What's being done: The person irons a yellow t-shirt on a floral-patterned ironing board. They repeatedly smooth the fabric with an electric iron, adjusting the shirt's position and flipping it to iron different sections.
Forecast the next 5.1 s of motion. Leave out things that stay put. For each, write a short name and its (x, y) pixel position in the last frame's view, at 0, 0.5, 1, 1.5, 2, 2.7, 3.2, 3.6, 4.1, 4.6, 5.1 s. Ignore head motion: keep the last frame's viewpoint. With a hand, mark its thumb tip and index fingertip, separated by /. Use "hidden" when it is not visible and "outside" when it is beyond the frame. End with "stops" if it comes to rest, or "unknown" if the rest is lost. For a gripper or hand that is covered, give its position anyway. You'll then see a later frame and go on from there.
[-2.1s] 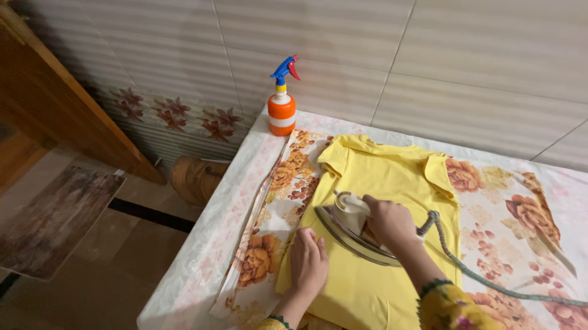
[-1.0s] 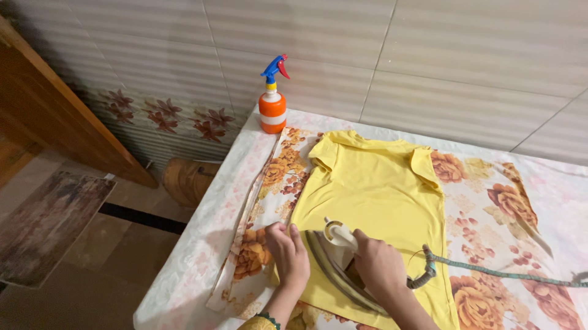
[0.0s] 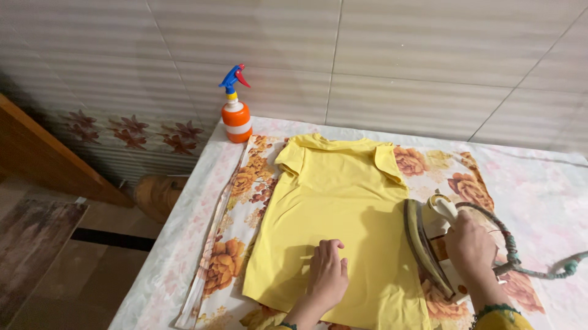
electric iron: (444, 248) (461, 244) stops
yellow t-shirt: (338, 225) (338, 225) (338, 225) (339, 226) (339, 222) (334, 250) (340, 276) (340, 288) (338, 268) (335, 258) (343, 255)
left hand: (344, 261)/(340, 248) (334, 271)/(327, 254) (331, 316)/(329, 282) (323, 321)/(323, 292) (295, 275)/(304, 266) (302, 308)/(300, 303) outside outside (313, 232)/(310, 223) (297, 207)/(291, 195) (302, 200)/(300, 198)
right hand: (457, 225)/(458, 220) (477, 224)/(490, 216) (353, 322)/(349, 279) (357, 306)/(355, 293) (380, 302)/(380, 290) outside/(375, 311) outside outside (368, 252)/(374, 231) (377, 218)/(391, 192) (397, 201)/(397, 200)

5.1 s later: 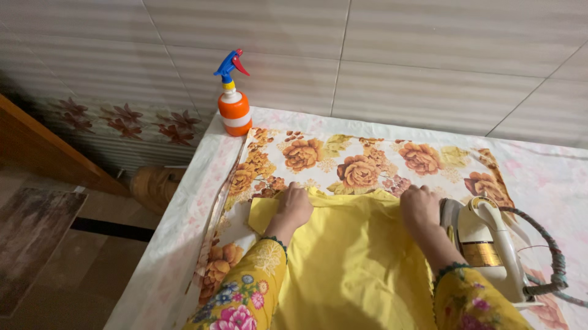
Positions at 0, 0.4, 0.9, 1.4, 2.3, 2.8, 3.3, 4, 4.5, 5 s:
electric iron: (480, 254) (480, 254) (480, 254) (478, 251) (490, 258) (436, 260) (412, 257) (404, 228) (378, 289) (359, 246)
left hand: (305, 200)/(303, 196) (314, 198)/(313, 180) (319, 227)/(312, 213) (349, 251)/(344, 230) (409, 249)/(405, 228) (371, 251)/(369, 231) (340, 241)/(337, 230) (332, 253)/(330, 241) (286, 254)/(281, 235) (278, 256)/(276, 239)
right hand: (410, 202)/(409, 200) (414, 210)/(414, 197) (360, 243)/(368, 223) (483, 229)/(507, 214) (504, 244)/(518, 240) (447, 251)/(454, 236) (416, 231)/(426, 225) (403, 203)/(417, 197) (383, 269)/(385, 251) (362, 224)/(365, 207)

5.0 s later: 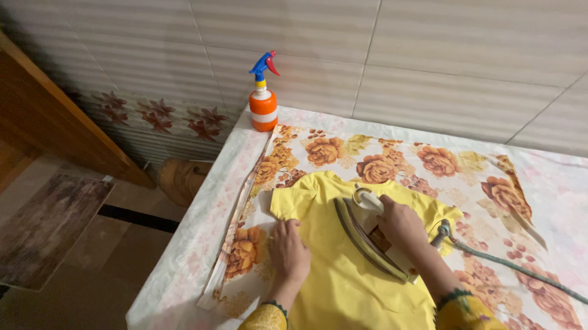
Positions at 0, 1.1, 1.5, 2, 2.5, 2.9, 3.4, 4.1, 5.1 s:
electric iron: (375, 237) (353, 255) (340, 228) (332, 206) (334, 230) (335, 257) (319, 252) (320, 290) (386, 229)
left hand: (298, 241)/(297, 225) (290, 211)/(281, 201) (292, 211)/(278, 199) (292, 213)/(275, 197) (288, 243)/(277, 223) (287, 251)/(268, 232) (271, 248)/(257, 239) (250, 238)/(242, 236) (314, 254)/(305, 242)
right hand: (378, 217)/(381, 202) (356, 235)/(359, 224) (344, 206)/(347, 198) (334, 181)/(338, 176) (337, 206)/(340, 199) (337, 237)/(337, 220) (319, 235)/(318, 221) (316, 281)/(316, 261) (394, 206)/(398, 200)

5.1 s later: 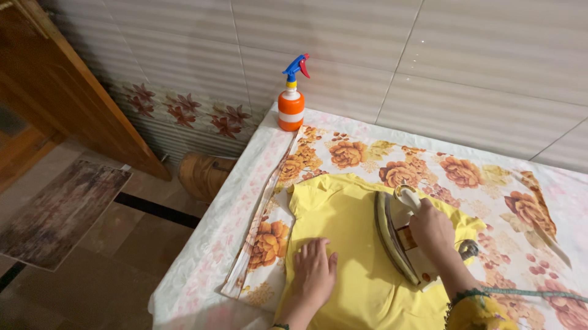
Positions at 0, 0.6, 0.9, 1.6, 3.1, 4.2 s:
electric iron: (406, 237) (401, 303) (423, 311) outside (524, 292) (522, 261)
yellow t-shirt: (369, 257) (369, 257) (369, 257) (369, 257) (369, 257) (356, 247)
left hand: (336, 255)/(327, 242) (348, 252)/(342, 242) (367, 261)/(361, 252) (402, 280)/(396, 269) (399, 253)/(391, 241) (367, 216)/(368, 203)
right hand: (416, 214)/(420, 209) (415, 291)/(415, 275) (436, 294)/(439, 278) (505, 311)/(513, 290) (498, 245)/(528, 246) (396, 203)/(381, 202)

